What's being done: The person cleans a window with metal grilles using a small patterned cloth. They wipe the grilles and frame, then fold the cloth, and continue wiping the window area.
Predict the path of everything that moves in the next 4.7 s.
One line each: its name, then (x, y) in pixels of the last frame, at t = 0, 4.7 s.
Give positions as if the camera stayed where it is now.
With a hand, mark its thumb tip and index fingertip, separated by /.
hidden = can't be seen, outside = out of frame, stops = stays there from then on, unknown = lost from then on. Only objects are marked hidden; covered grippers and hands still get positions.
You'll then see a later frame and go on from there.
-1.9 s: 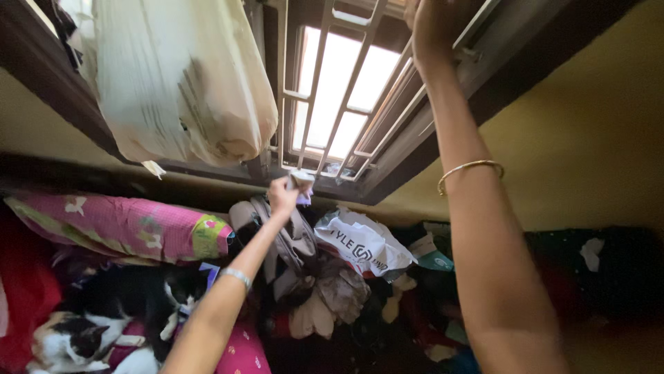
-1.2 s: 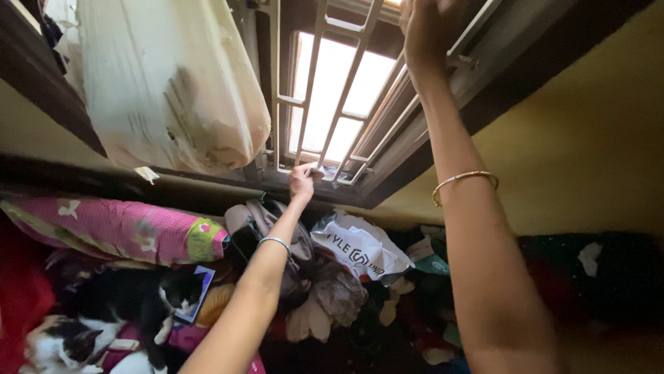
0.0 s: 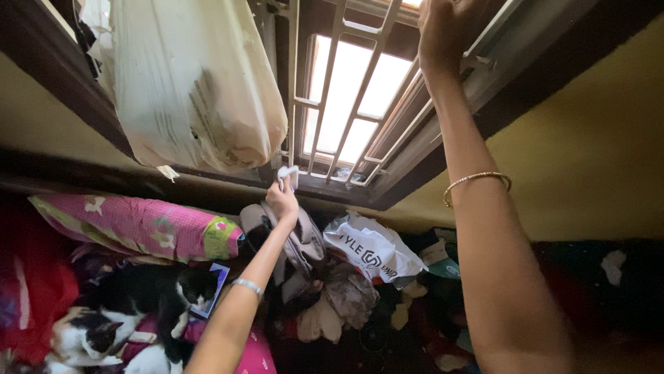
small cream floral cloth with purple border: (288, 176) (377, 166)
left hand: (287, 175)/(286, 184) (369, 173)/(369, 156)

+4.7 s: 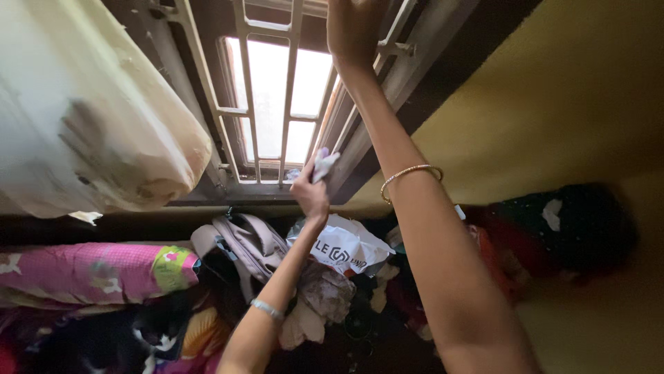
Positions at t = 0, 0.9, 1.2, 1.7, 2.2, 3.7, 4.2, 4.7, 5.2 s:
small cream floral cloth with purple border: (325, 164) (349, 127) (349, 130) (348, 133) (360, 110) outside (519, 297) (403, 250) (366, 273)
left hand: (318, 173)/(315, 155) (352, 131)/(351, 109) (359, 102)/(358, 86) (345, 134)/(345, 114) (357, 107)/(357, 100) outside (491, 272)/(483, 266) (363, 246)/(370, 230) (341, 287)/(329, 261)
right hand: outside outside/(339, 2) outside/(341, 2) outside/(343, 0) outside/(333, 19) outside (545, 318)/(572, 294) (426, 289)/(439, 243) (400, 272)/(396, 250)

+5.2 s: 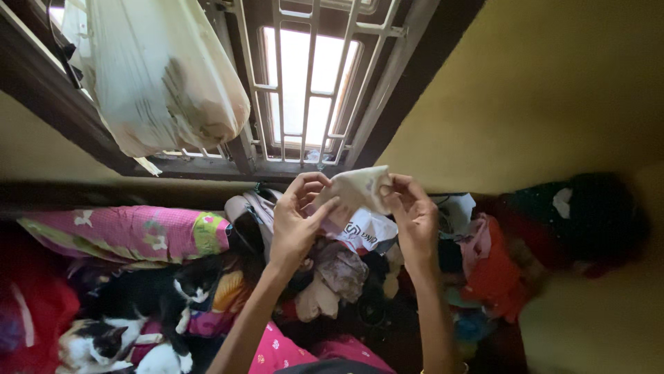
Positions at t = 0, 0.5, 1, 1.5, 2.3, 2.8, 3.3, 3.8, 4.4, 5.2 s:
small cream floral cloth with purple border: (356, 192) (357, 215) (340, 208) (332, 239) (326, 241) (320, 228) (301, 232) (306, 231) (293, 241) (292, 247)
left hand: (336, 199)/(329, 181) (367, 250)/(354, 213) (345, 252)/(335, 217) (305, 232)/(301, 219) (308, 232)/(310, 220) (308, 225)/(313, 215) (295, 221)/(298, 216) (289, 218)/(293, 217) (283, 211)/(279, 202) (287, 233)/(280, 214)
right hand: (382, 192)/(381, 179) (397, 215)/(376, 203) (346, 239)/(348, 221) (368, 229)/(371, 218) (348, 238)/(343, 233) (320, 250)/(322, 236) (357, 245)/(349, 239) (440, 276)/(461, 252) (306, 220)/(308, 201) (295, 239)/(294, 224)

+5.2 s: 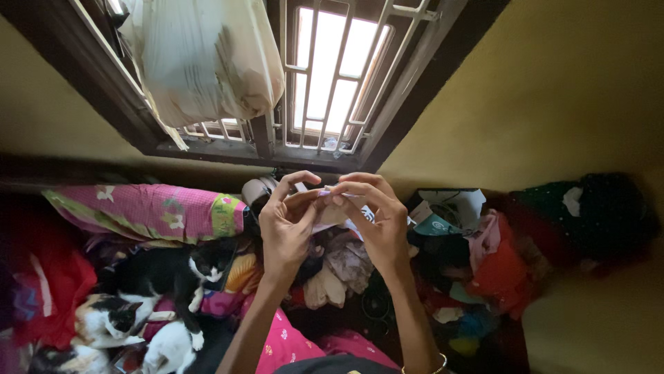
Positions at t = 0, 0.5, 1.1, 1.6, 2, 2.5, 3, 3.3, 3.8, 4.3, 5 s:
small cream floral cloth with purple border: (330, 211) (335, 212) (342, 220) (335, 229) (347, 228) (349, 214) (322, 231) (327, 231) (325, 218) (319, 221) (331, 218)
left hand: (324, 198)/(319, 180) (326, 200)/(316, 179) (336, 197)/(334, 191) (332, 199)/(319, 181) (337, 218)/(323, 200) (317, 215)/(309, 196) (319, 212)/(308, 186) (321, 208)/(313, 190) (329, 206)/(328, 195) (324, 208)/(325, 193) (331, 207)/(321, 177)
right hand: (335, 201)/(334, 188) (336, 201)/(341, 190) (345, 200)/(346, 190) (345, 203)/(348, 198) (380, 190)/(384, 184) (387, 191)/(398, 169) (331, 214)/(332, 192) (341, 208)/(342, 191) (343, 204)/(345, 191) (340, 210)/(336, 197) (350, 205)/(350, 193)

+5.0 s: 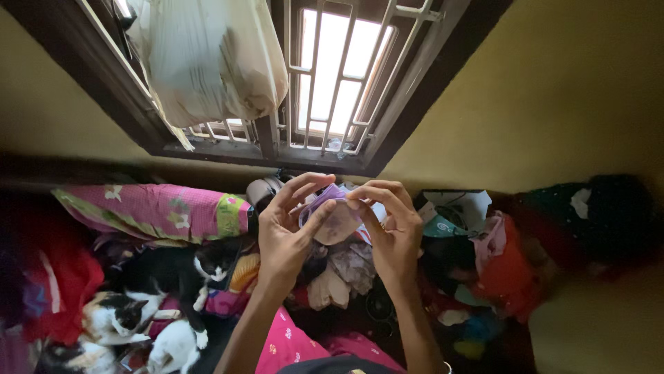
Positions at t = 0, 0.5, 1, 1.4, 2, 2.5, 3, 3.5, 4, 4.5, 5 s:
small cream floral cloth with purple border: (334, 216) (333, 221) (351, 228) (350, 225) (352, 213) (356, 211) (351, 198) (337, 179) (330, 206) (342, 201) (341, 197)
left hand: (333, 205)/(324, 175) (327, 200)/(317, 184) (337, 203)/(327, 191) (340, 210)/(335, 185) (332, 207)/(341, 194) (333, 213)/(331, 201) (335, 199)/(330, 191) (327, 188)/(322, 170) (324, 207)/(316, 185) (311, 201)/(294, 176) (341, 209)/(327, 161)
right hand: (353, 204)/(353, 192) (351, 200)/(354, 190) (351, 217)/(350, 206) (356, 205)/(356, 192) (364, 191)/(364, 182) (366, 192)/(365, 184) (375, 192)/(379, 179) (347, 230)/(354, 215) (349, 204)/(347, 185) (388, 188)/(381, 182) (341, 210)/(348, 188)

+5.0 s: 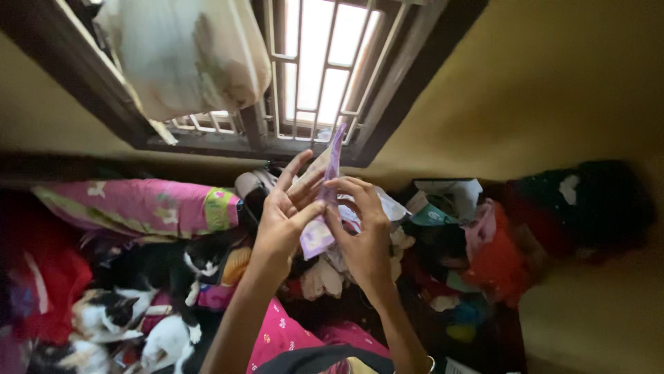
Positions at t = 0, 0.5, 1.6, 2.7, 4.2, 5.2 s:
small cream floral cloth with purple border: (325, 192) (443, 253) (553, 328) (332, 235) (378, 278) (358, 267)
left hand: (324, 205)/(310, 155) (464, 257)/(464, 227) (544, 283)/(545, 274) (313, 191)/(309, 181) (296, 184)/(285, 169) (359, 224)/(363, 209)
right hand: (324, 206)/(331, 183) (477, 247)/(487, 236) (603, 330)/(632, 329) (369, 209)/(366, 199) (541, 285)/(524, 290) (365, 227)/(373, 208)

